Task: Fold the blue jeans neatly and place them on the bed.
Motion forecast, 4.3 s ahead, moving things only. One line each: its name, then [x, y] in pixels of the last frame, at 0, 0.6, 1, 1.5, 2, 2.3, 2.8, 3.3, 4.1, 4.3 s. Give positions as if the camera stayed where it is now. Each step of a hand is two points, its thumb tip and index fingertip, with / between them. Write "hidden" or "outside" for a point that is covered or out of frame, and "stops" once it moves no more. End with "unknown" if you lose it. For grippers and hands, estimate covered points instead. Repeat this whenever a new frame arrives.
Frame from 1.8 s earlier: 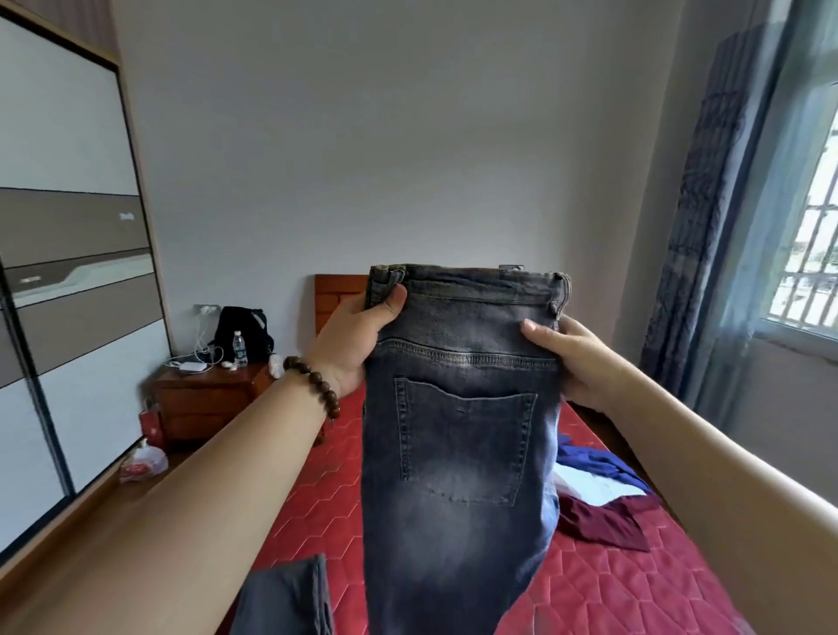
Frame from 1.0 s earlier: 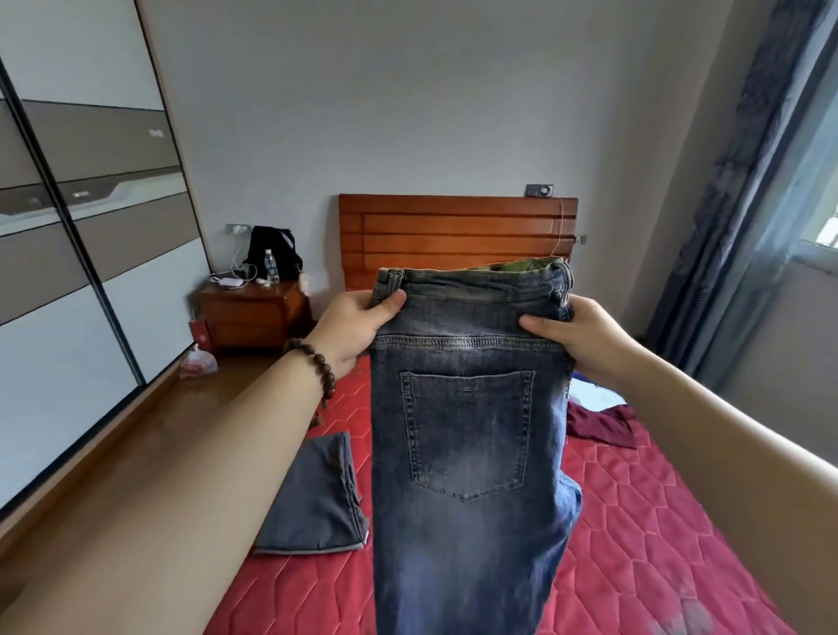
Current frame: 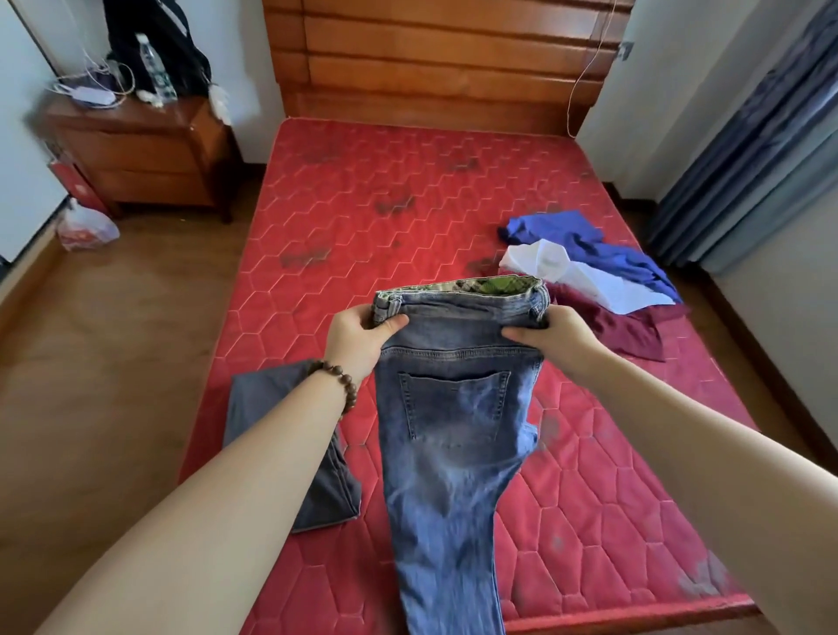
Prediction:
blue jeans: [449, 471] [431, 420] [429, 425] [435, 437] [435, 438] [427, 431] [428, 417] [430, 435] [431, 448] [431, 455]
left hand: [406, 312]/[397, 317] [385, 306]/[378, 307] [397, 355]/[392, 343] [440, 384]/[435, 363] [428, 378]/[427, 358] [406, 376]/[398, 358] [390, 353]/[390, 347] [415, 394]/[411, 379] [440, 542]/[434, 512] [439, 561]/[435, 529]
right hand: [500, 332]/[505, 323] [444, 312]/[452, 313] [452, 342]/[461, 334] [452, 389]/[466, 390] [452, 382]/[449, 370] [432, 383]/[438, 362] [438, 348]/[434, 334] [424, 396]/[426, 380] [445, 531]/[448, 501] [448, 548]/[453, 517]

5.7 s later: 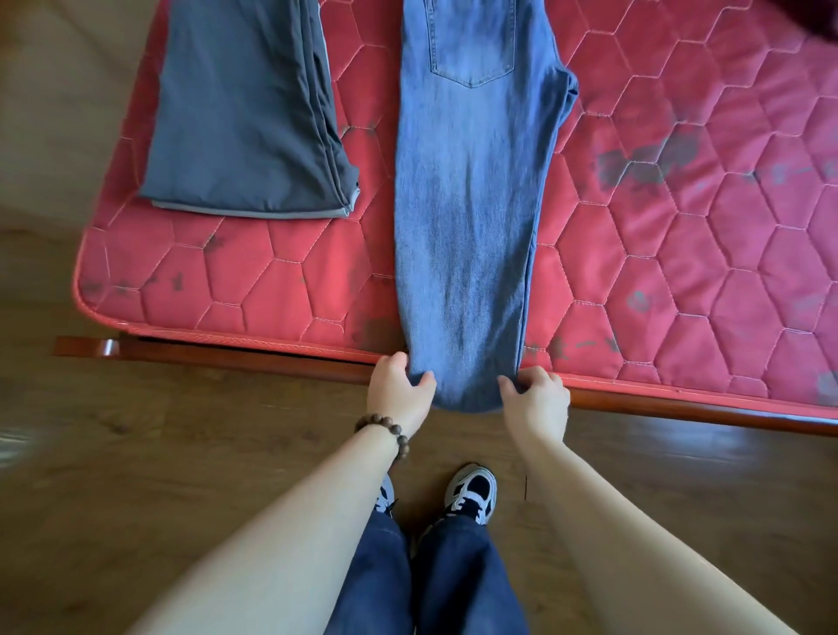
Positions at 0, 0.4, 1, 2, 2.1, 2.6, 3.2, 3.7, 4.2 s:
blue jeans: [469, 183] [470, 198] [489, 185] [474, 113] stops
left hand: [426, 371]/[414, 379] [415, 402]/[412, 338] [413, 360]/[462, 343] [402, 189]/[408, 185] [408, 192]/[412, 189] [422, 217]/[412, 221] [429, 241]/[427, 251] [420, 226]/[407, 239] [440, 181]/[448, 162]
right hand: [504, 374]/[514, 378] [507, 411]/[512, 431] [574, 417]/[539, 383] [512, 193]/[514, 202] [511, 202]/[515, 216] [515, 233]/[518, 252] [503, 265]/[505, 274] [504, 244]/[511, 255] [493, 198]/[493, 171]

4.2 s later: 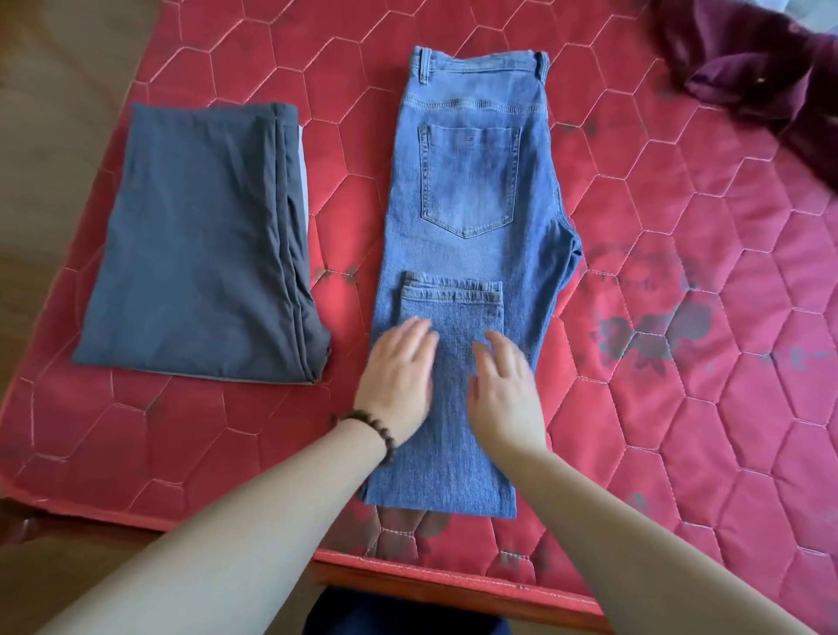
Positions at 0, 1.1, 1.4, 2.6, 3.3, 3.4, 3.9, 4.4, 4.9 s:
blue jeans: [465, 281] [466, 286] [466, 289] [473, 299] [471, 241] [470, 241] [469, 231] [466, 230] [468, 239]
left hand: [419, 364]/[432, 332] [437, 444]/[429, 396] [433, 455]/[428, 404] [374, 388]/[386, 393] [408, 254]/[395, 239] [413, 237]/[405, 220] [404, 201]/[395, 213] [456, 252]/[453, 207] [456, 176]/[452, 133]
right hand: [480, 379]/[482, 347] [454, 445]/[465, 401] [445, 457]/[457, 413] [541, 398]/[488, 380] [526, 248]/[536, 240] [525, 235]/[533, 228] [529, 208]/[534, 208] [468, 240]/[478, 194] [465, 174]/[465, 139]

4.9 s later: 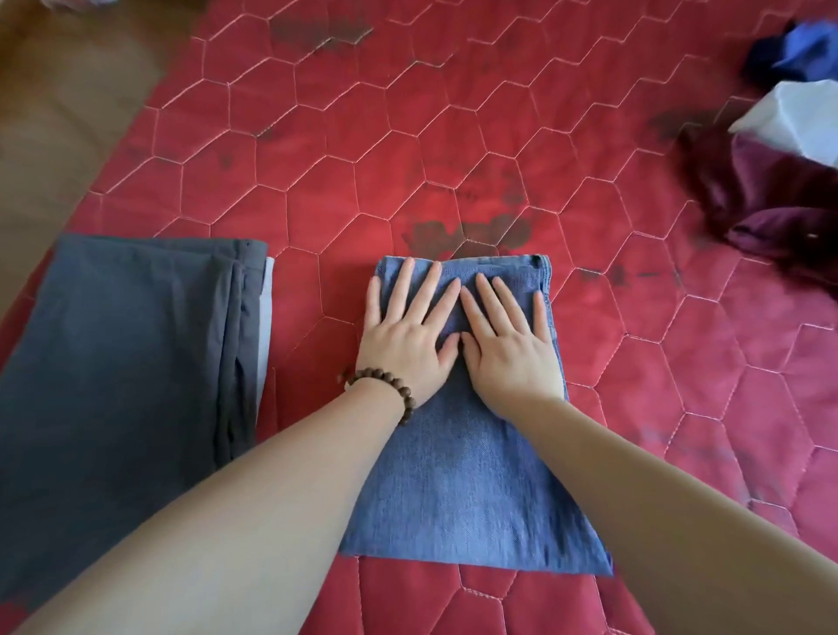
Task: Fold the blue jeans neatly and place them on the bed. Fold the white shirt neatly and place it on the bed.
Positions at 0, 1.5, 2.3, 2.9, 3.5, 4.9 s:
blue jeans: [465, 412] [474, 475] [135, 420] [136, 431] [168, 407] [214, 392]
left hand: [454, 333]/[451, 281] [417, 473]/[404, 414] outside outside [73, 507]/[61, 421] unknown
right hand: [465, 330]/[467, 287] [534, 489]/[536, 416] [144, 449]/[144, 378] [130, 492]/[154, 423] [118, 524]/[177, 442] unknown

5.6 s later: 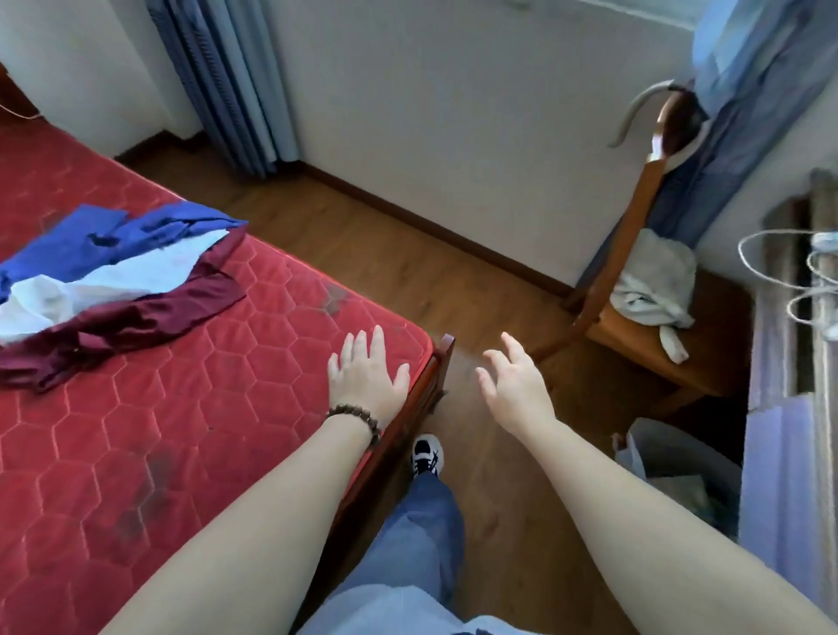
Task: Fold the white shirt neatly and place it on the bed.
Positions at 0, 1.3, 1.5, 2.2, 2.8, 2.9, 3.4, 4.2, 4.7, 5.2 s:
white shirt: [105, 285] [105, 285] [105, 285] [105, 285] [105, 285] [105, 285] [105, 285] [119, 272] [60, 176] outside
left hand: [402, 361]/[372, 323] [330, 123]/[296, 127] [319, 133]/[286, 141] [182, 168]/[155, 187] [100, 189]/[80, 213] [88, 190]/[72, 215] [72, 208]/[61, 235] [74, 281]/[83, 284] outside outside
right hand: [478, 367]/[484, 355] [352, 100]/[338, 101] [332, 106]/[316, 108] [189, 128]/[173, 134] [78, 158]/[62, 169] [67, 163]/[52, 176] [41, 195]/[24, 209] [54, 269]/[52, 282] outside outside

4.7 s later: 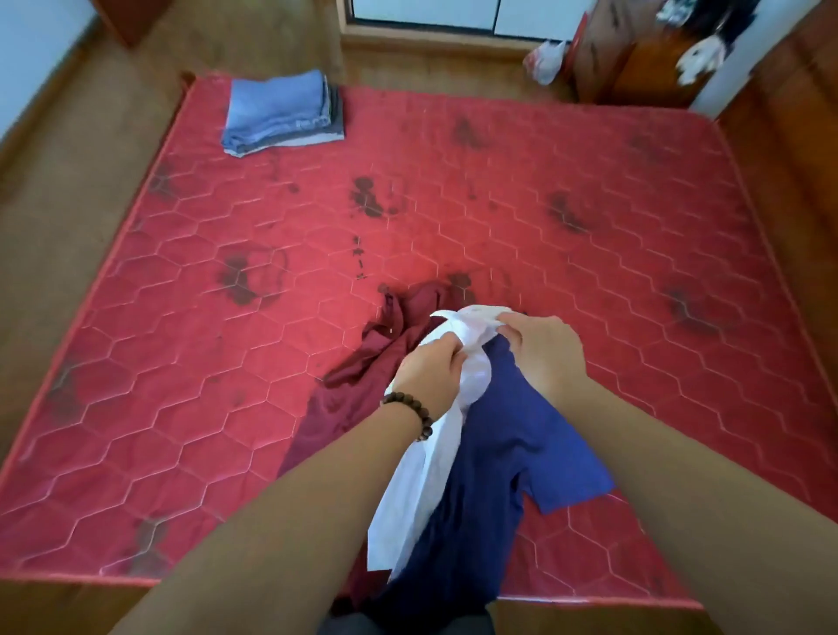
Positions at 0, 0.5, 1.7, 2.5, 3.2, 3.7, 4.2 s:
white shirt: [429, 439] [505, 402] outside outside outside outside outside
left hand: [456, 350]/[450, 362] [578, 185]/[569, 172] unknown
right hand: [511, 326]/[494, 322] [682, 185]/[687, 126] unknown

